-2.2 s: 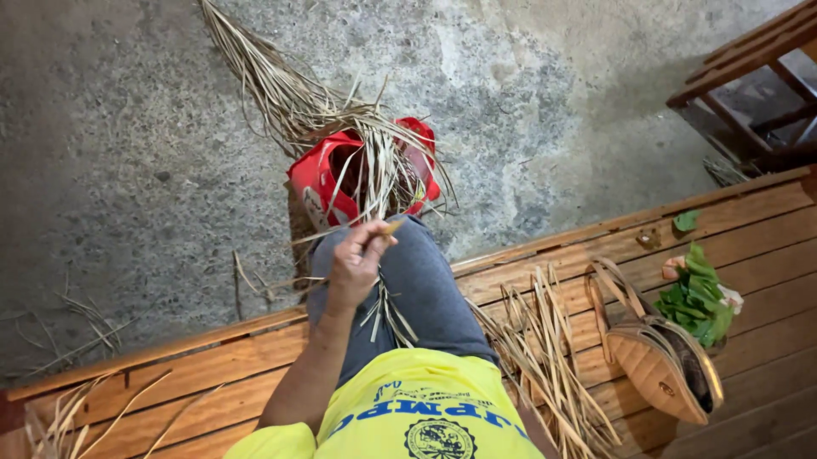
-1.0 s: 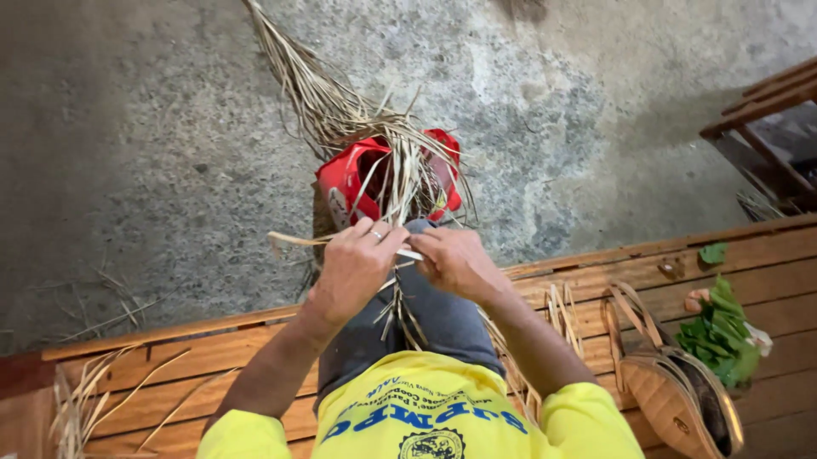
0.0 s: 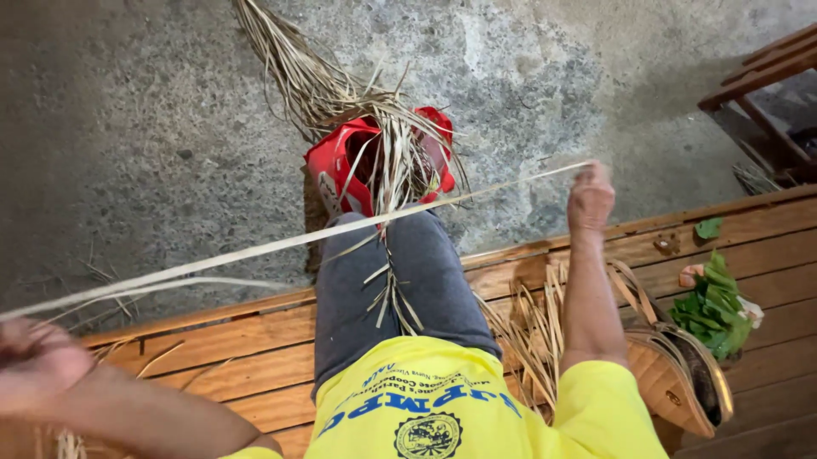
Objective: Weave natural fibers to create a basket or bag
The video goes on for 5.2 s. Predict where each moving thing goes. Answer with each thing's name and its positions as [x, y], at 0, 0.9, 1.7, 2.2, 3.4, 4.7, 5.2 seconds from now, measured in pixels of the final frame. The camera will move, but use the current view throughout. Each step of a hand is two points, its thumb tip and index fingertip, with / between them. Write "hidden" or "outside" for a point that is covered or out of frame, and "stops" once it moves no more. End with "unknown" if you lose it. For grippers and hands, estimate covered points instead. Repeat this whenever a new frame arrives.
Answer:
dried palm leaf strip: [306, 238] [474, 196] [402, 221] [434, 246] [401, 273] [409, 276] [390, 250]
right hand: [587, 168]/[580, 165] [428, 212]/[427, 211] [534, 214]/[530, 208] [595, 251]/[592, 247] [422, 262]/[420, 239] [421, 277]/[407, 263] [406, 265]/[392, 252]

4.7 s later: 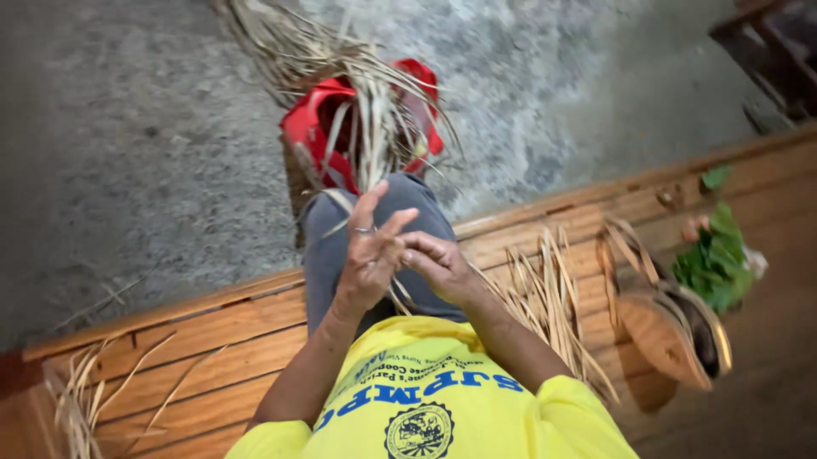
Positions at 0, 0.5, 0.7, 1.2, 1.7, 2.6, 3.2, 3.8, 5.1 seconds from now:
dried palm leaf strip: [389, 255] [366, 228] [373, 224] [272, 217] [463, 166] [414, 195] [417, 194] [377, 223] [381, 230]
left hand: [401, 242]/[413, 213] [373, 235]/[370, 240] [362, 232]/[377, 236] outside [264, 212]/[280, 210] [392, 220]/[398, 212] [296, 249]/[305, 241] [246, 239]/[253, 233] [387, 230]/[378, 229]
right hand: [404, 252]/[388, 238] [385, 243]/[369, 230] [395, 227]/[379, 218] [520, 117]/[506, 114] [495, 136]/[496, 137] [434, 164]/[431, 159] [534, 138]/[531, 135] [505, 221]/[495, 223] [391, 226]/[378, 223]

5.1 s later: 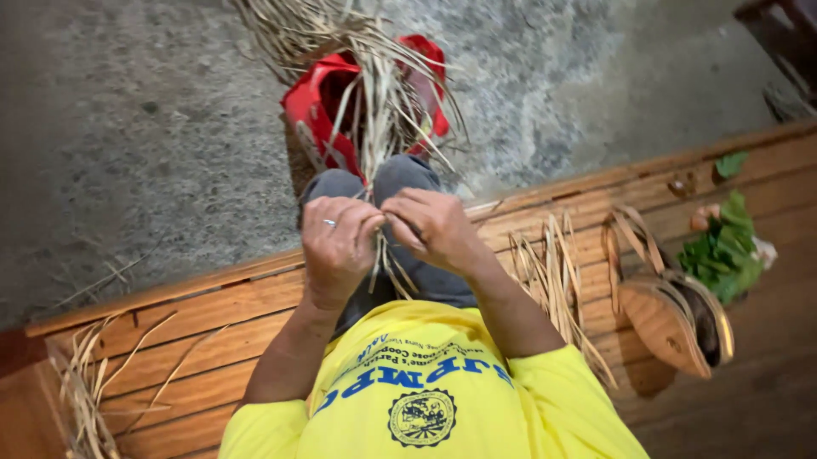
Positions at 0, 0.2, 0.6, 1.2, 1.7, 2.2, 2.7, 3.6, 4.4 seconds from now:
dried palm leaf strip: [380, 217] [386, 204] [438, 209] hidden hidden hidden hidden hidden hidden
long dried palm leaf strip: hidden hidden hidden hidden hidden hidden [375, 227] [316, 219] [390, 186]
left hand: [386, 217]/[377, 216] [366, 217]/[359, 216] [366, 190]/[359, 195] [349, 153]/[351, 143] [341, 228]/[340, 225] [380, 296]/[371, 274] [373, 304]/[374, 301] outside [383, 181]/[396, 180]
right hand: [391, 213]/[377, 209] [412, 197]/[402, 195] [533, 230]/[532, 232] [600, 425]/[602, 415] [492, 266]/[490, 253] [412, 279]/[412, 276] [374, 282]/[364, 286] [615, 174]/[612, 176] [413, 175]/[416, 185]

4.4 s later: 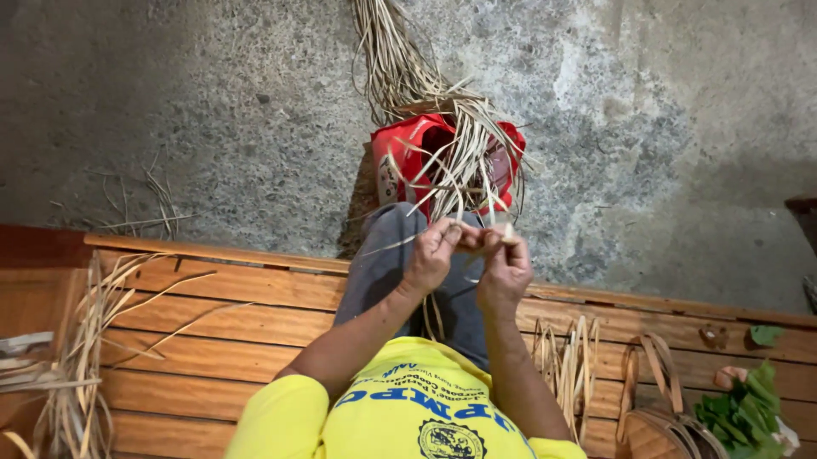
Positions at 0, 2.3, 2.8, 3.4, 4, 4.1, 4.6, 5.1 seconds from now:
long dried palm leaf strip: [470, 236] [541, 283] [485, 264] [452, 293] [469, 294] [462, 294] [439, 282] [435, 276]
left hand: [464, 229]/[474, 233] [336, 250]/[341, 256] [236, 210]/[227, 207] unknown
right hand: [495, 234]/[496, 243] [788, 301]/[788, 305] [758, 321]/[754, 306] [642, 334]/[633, 328] [550, 341]/[552, 330] [542, 349]/[545, 340] [492, 431]/[494, 430] [498, 441]/[498, 434]

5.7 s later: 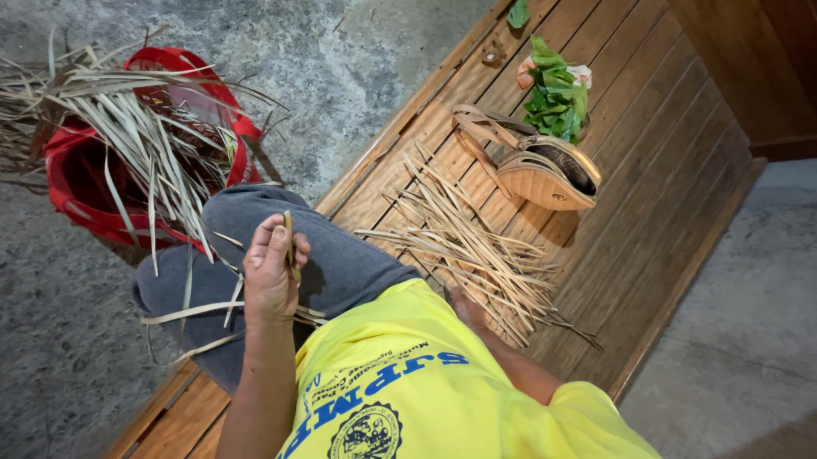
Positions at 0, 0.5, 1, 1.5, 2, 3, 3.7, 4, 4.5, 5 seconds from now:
long dried palm leaf strip: [230, 305] [225, 306] [211, 340] [219, 331] [218, 327] [159, 299] [184, 288] [200, 291] [133, 246] [333, 119]
black-handled knife: hidden [462, 279] [372, 314] [360, 303] [361, 296] hidden hidden hidden hidden hidden
left hand: [281, 228]/[286, 220] [298, 236]/[295, 224] [291, 254]/[290, 248] [302, 259]/[301, 254] [309, 261]/[309, 257] [204, 246]/[197, 239] [193, 268]/[191, 263] [201, 287]/[191, 280] outside [40, 364]/[68, 355]
right hand: [453, 305]/[454, 305] [466, 285]/[459, 270] [334, 284]/[308, 253] [333, 265]/[301, 242] [338, 257]/[301, 240] [432, 290]/[442, 295] [236, 261]/[226, 267] [227, 263]/[206, 269] [317, 85]/[306, 91] [319, 116]/[308, 125]

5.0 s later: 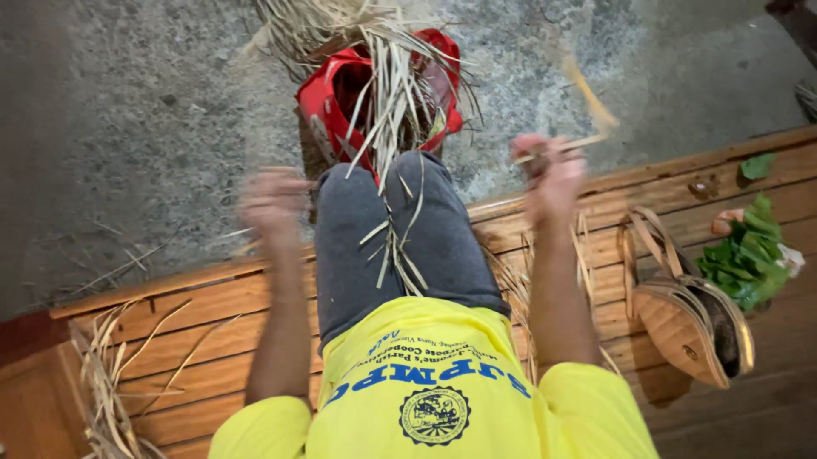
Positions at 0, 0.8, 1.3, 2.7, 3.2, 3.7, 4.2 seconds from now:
long dried palm leaf strip: [568, 145] [464, 182] [461, 194] [459, 220] [457, 214] [420, 218] [428, 218]
left hand: [271, 174]/[287, 180] [419, 222]/[426, 219] [415, 223]/[425, 221] [343, 209]/[352, 210] [422, 226]/[420, 197] [423, 219]/[418, 215] [381, 209]/[372, 209]
right hand: [559, 137]/[544, 137] [493, 147]/[496, 145] [490, 154]/[493, 151] [749, 270]/[747, 259] [448, 219]/[436, 211] [425, 223]/[417, 217] [539, 238]/[536, 235]

